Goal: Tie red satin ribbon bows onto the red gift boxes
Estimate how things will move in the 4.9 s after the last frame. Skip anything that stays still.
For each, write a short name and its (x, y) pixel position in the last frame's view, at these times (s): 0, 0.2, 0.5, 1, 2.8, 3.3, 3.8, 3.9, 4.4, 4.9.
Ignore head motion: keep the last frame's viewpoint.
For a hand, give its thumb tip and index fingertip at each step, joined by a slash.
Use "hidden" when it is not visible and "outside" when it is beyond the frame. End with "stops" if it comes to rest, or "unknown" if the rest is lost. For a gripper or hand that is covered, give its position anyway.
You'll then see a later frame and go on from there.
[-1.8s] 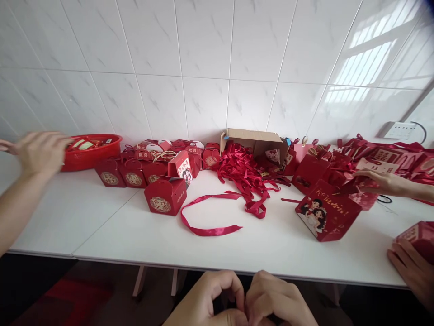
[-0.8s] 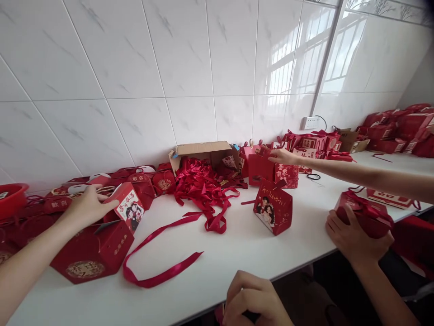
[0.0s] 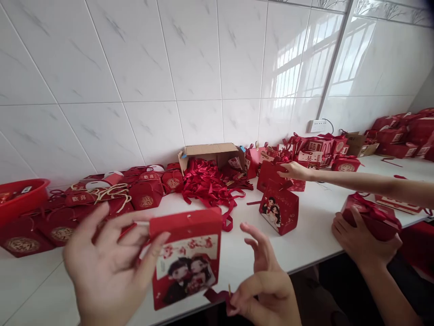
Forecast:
red gift box with cartoon couple on cream panel: (186, 258) (212, 269) (209, 281) (210, 291) outside (200, 324) (194, 313) (193, 314) (185, 325) (190, 319)
short red handle strap with gold fastener: (217, 296) (216, 286) (209, 296) (203, 309) outside outside outside outside outside outside
left hand: (164, 235)/(109, 202) (188, 267)/(146, 246) (187, 274)/(162, 247) (190, 285)/(201, 283) unknown
right hand: (228, 293)/(231, 305) (217, 273)/(218, 281) (215, 281)/(214, 289) (213, 293)/(214, 296) outside outside outside outside outside outside

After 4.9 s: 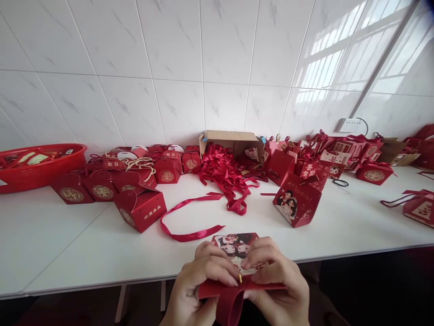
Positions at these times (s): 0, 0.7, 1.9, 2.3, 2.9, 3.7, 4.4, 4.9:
red gift box with cartoon couple on cream panel: (236, 259) (227, 253) (221, 247) (228, 254) (328, 191) stops
short red handle strap with gold fastener: (229, 303) (236, 302) (232, 288) (226, 256) hidden hidden (334, 171) (334, 171)
short flat red strap: (268, 194) (268, 194) (268, 194) (268, 194) (268, 194) (256, 225) (226, 259) hidden
dark red gift box with couple picture and gold lettering: (296, 201) (296, 201) (296, 201) (296, 201) (361, 189) (363, 192) stops
right hand: (246, 293)/(256, 289) (243, 286)/(233, 276) (236, 271)/(233, 280) (242, 268)/(241, 236) (324, 199)/(357, 202) (251, 264)/(252, 230) (238, 268)/(229, 261) (273, 272)/(275, 281)

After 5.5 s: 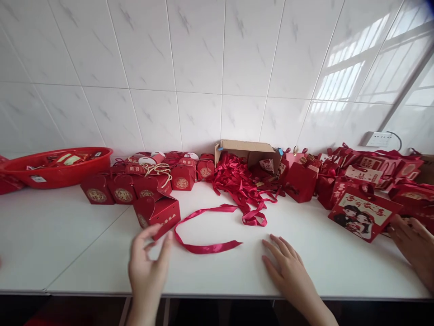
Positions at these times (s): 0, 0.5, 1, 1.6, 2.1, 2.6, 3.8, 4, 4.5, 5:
red gift box with gold emblem and rounded flaps: (157, 214) (169, 221) (197, 234) (218, 207) (219, 201) (220, 202) (218, 204) stops
long red satin ribbon: (176, 235) (179, 250) (229, 269) (292, 198) (265, 200) (269, 208) (267, 210) (266, 209) stops
left hand: (173, 233)/(159, 227) (163, 213)/(153, 200) (190, 225)/(187, 207) (220, 198)/(220, 186) (213, 194)/(219, 189) (213, 196)/(221, 189) unknown
right hand: (266, 259)/(263, 243) (229, 258)/(224, 252) (300, 244)/(297, 256) (333, 127)/(337, 117) (242, 181)/(239, 181) (235, 185)/(234, 187) (234, 187)/(229, 189) (237, 195)/(231, 196) (235, 196)/(233, 201) (233, 198)/(231, 203)

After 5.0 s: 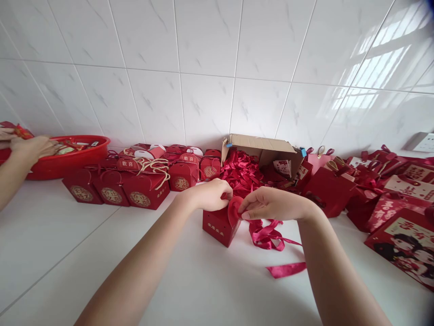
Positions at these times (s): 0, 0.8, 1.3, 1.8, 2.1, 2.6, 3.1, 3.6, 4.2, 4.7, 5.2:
red gift box with gold emblem and rounded flaps: (222, 222) (219, 214) (229, 217) (222, 215) (225, 215) (230, 221) (236, 224) (236, 223) (236, 224) (235, 226) (236, 227)
long red satin ribbon: (290, 241) (253, 233) (255, 217) (260, 212) (294, 190) (247, 220) (255, 225) stops
left hand: (228, 204)/(226, 206) (231, 184)/(230, 193) (238, 165)/(236, 173) (222, 200)/(212, 201) (220, 195)/(214, 200) (220, 192)/(222, 190) (226, 195)/(229, 191) (225, 197)/(228, 196) (226, 192)/(226, 198) (228, 193)/(230, 194) (226, 195)/(228, 199)
right hand: (245, 217)/(241, 222) (246, 200)/(238, 186) (245, 188)/(245, 191) (282, 161)/(271, 168) outside/(398, 146) (262, 170)/(266, 181) (241, 198)/(253, 198) (236, 197)/(253, 197) (233, 193)/(244, 201) (234, 191)/(239, 201) (236, 196)/(245, 203)

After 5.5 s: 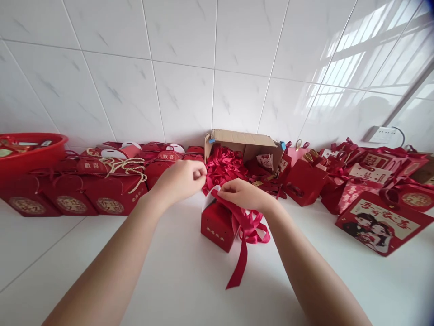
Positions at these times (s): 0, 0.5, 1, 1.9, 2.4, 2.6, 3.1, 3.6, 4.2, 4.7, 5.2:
left hand: (204, 177)/(205, 181) (58, 99)/(12, 44) (162, 263)/(160, 244) (161, 251)/(160, 237) (158, 252)/(160, 236) (158, 252)/(159, 237) (154, 254)/(157, 239) (152, 256)/(157, 241) (156, 261)/(159, 239) (157, 262)/(160, 238) (184, 212)/(191, 204)
right hand: (216, 194)/(231, 201) (323, 233)/(305, 216) (278, 275)/(269, 259) (276, 279)/(270, 254) (275, 280)/(269, 255) (275, 280)/(269, 255) (274, 280)/(268, 256) (273, 283)/(267, 258) (284, 275)/(267, 261) (283, 276)/(266, 262) (257, 243)/(252, 234)

